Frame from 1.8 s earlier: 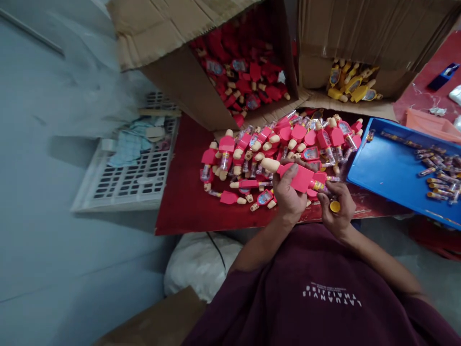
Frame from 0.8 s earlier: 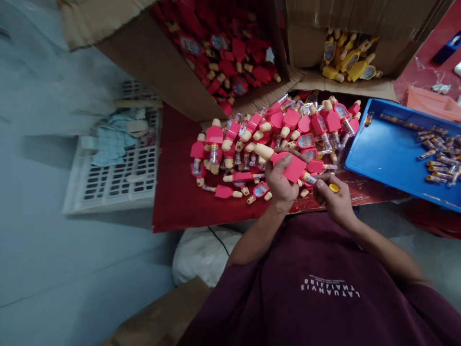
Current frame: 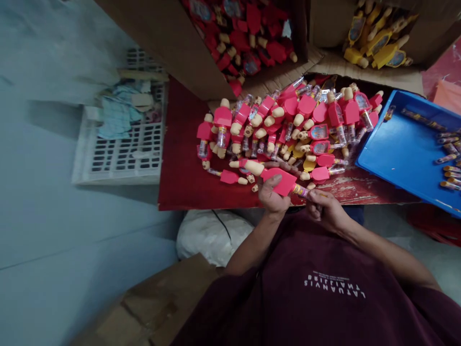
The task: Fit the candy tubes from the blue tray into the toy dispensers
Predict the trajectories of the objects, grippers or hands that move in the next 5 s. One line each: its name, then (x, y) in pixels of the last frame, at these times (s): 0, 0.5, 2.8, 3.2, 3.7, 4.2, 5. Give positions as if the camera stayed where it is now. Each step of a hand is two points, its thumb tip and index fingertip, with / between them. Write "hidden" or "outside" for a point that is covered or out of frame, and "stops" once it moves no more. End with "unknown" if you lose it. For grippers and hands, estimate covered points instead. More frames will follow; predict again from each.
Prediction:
red toy candy dispenser: (278, 181) (272, 176) (289, 162) stops
clear candy tube with yellow cap: (302, 191) (293, 183) (308, 147) hidden hidden hidden hidden
red toy candy dispenser: hidden hidden (271, 78) (303, 147) (310, 171) (306, 172) (300, 174)
clear candy tube with yellow cap: hidden hidden (408, 117) (345, 143) (354, 184) (349, 189) (331, 192)
yellow-capped tube piece: (328, 194) (310, 192) (423, 128) (358, 162) (367, 206) (363, 212) (356, 198)
left hand: (182, 176)/(179, 168) (177, 176)/(177, 174) (162, 32)/(160, 38) (190, 109)/(191, 125) (205, 146)/(201, 150) unknown
right hand: (210, 194)/(212, 202) (205, 196)/(203, 193) (294, 135)/(292, 134) (226, 161)/(228, 149) (232, 184)/(238, 172) (234, 190)/(237, 180) (231, 182)/(226, 187)

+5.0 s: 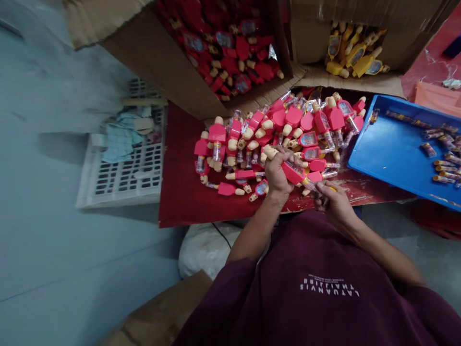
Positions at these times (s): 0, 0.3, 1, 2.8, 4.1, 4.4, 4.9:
red toy candy dispenser: (291, 172) (287, 173) (280, 174) (276, 112) stops
clear candy tube with yellow cap: (310, 185) (308, 183) (294, 185) hidden (266, 122) stops
red toy candy dispenser: hidden hidden hidden (229, 105) (331, 210) (331, 223) (330, 232)
clear candy tube with yellow cap: hidden hidden hidden outside (356, 204) (351, 218) (350, 228)
yellow-capped tube piece: (332, 189) (327, 199) (314, 192) hidden (376, 214) (368, 220) (364, 220)
left hand: (191, 156)/(185, 157) (185, 155)/(181, 162) (181, 164)/(177, 167) (180, 76)/(169, 65) (228, 207)/(226, 192) (218, 209)/(222, 200) (221, 203)/(224, 201)
right hand: (219, 185)/(216, 190) (212, 193)/(214, 183) (206, 194)/(205, 191) (322, 150)/(326, 148) (248, 204)/(245, 195) (241, 206)/(242, 201) (239, 205)/(245, 210)

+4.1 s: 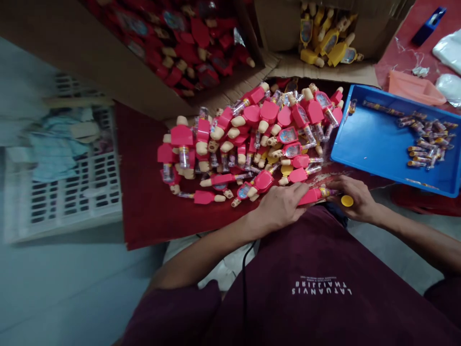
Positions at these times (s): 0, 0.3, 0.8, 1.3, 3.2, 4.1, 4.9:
red toy candy dispenser: (308, 197) (309, 208) (310, 217) (303, 206) (254, 172) stops
clear candy tube with yellow cap: (330, 193) (326, 205) (325, 214) (325, 204) hidden hidden hidden
red toy candy dispenser: hidden hidden hidden hidden hidden (224, 97) (297, 195)
clear candy tube with yellow cap: hidden hidden hidden hidden hidden (369, 130) (316, 195)
yellow-capped tube piece: (347, 201) (340, 206) (337, 205) (345, 216) hidden (383, 135) (337, 199)
left hand: (212, 206)/(209, 190) (203, 208)/(207, 198) (205, 202)/(209, 199) (219, 208)/(218, 200) (124, 106)/(116, 96) (130, 62)/(110, 55) (217, 208)/(210, 194)
right hand: (231, 201)/(228, 193) (226, 203)/(226, 198) (223, 203)/(230, 206) (236, 203)/(226, 196) unknown

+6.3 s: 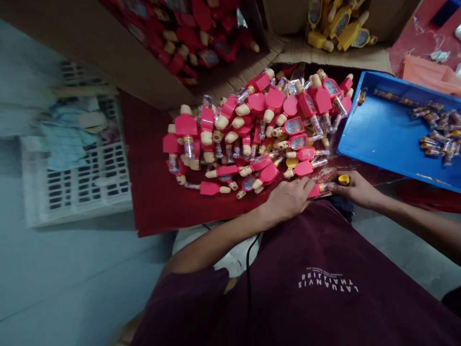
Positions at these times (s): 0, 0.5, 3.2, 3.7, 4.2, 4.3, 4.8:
red toy candy dispenser: (312, 190) (286, 175) hidden hidden hidden hidden hidden
clear candy tube with yellow cap: (328, 186) (301, 172) hidden hidden hidden hidden hidden
red toy candy dispenser: hidden hidden hidden hidden (359, 140) (380, 153) (356, 176)
clear candy tube with yellow cap: hidden hidden hidden hidden outside outside (395, 170)
yellow-capped tube piece: (344, 180) (313, 173) hidden outside outside outside (427, 170)
left hand: (213, 199)/(213, 187) (189, 187)/(187, 175) unknown
right hand: (226, 187)/(232, 191) (207, 182)/(202, 174) unknown

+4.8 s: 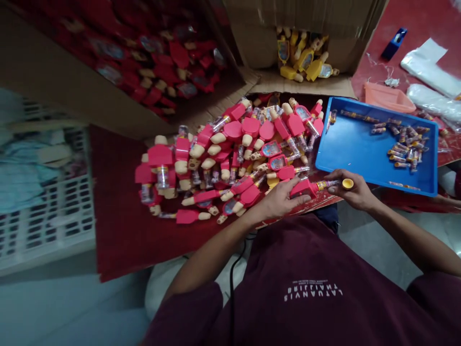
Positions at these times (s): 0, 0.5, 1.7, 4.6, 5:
red toy candy dispenser: (303, 189) (302, 201) (303, 211) hidden hidden
clear candy tube with yellow cap: (328, 184) (324, 197) (323, 208) hidden hidden
red toy candy dispenser: hidden hidden hidden (212, 76) (227, 159)
clear candy tube with yellow cap: hidden hidden hidden (311, 134) (260, 168)
yellow-capped tube piece: (348, 184) (343, 198) (345, 205) (323, 138) (273, 178)
left hand: (214, 198)/(210, 186) (213, 205)/(210, 191) (203, 207)/(206, 196) (98, 82)/(101, 78) (147, 173)/(144, 158)
right hand: (230, 191)/(228, 181) (230, 199)/(228, 190) (228, 197)/(232, 205) (225, 157)/(226, 156) (184, 192)/(182, 178)

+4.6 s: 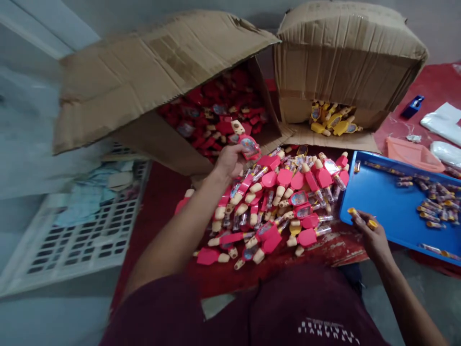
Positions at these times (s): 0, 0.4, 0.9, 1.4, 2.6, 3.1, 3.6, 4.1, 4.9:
red toy candy dispenser: (247, 145) (272, 243) (298, 280) (297, 276) outside outside outside (329, 305) (310, 280)
clear candy tube with yellow cap: (356, 215) (309, 262) (328, 286) (322, 275) outside outside outside (356, 314) (338, 292)
yellow-capped tube piece: (372, 224) (328, 280) (350, 315) (347, 306) outside outside outside (386, 326) (363, 311)
left hand: (155, 148)/(157, 144) (189, 242)/(187, 223) (210, 264)/(210, 249) (212, 266)/(210, 253) (237, 266)/(235, 256) unknown
right hand: (257, 218)/(256, 212) (220, 261)/(219, 246) (234, 272)/(230, 268) (232, 274)/(230, 264) (238, 276)/(236, 262) (244, 273)/(237, 261) (244, 275)/(237, 267) (241, 272)/(239, 272) (233, 276)/(234, 261)

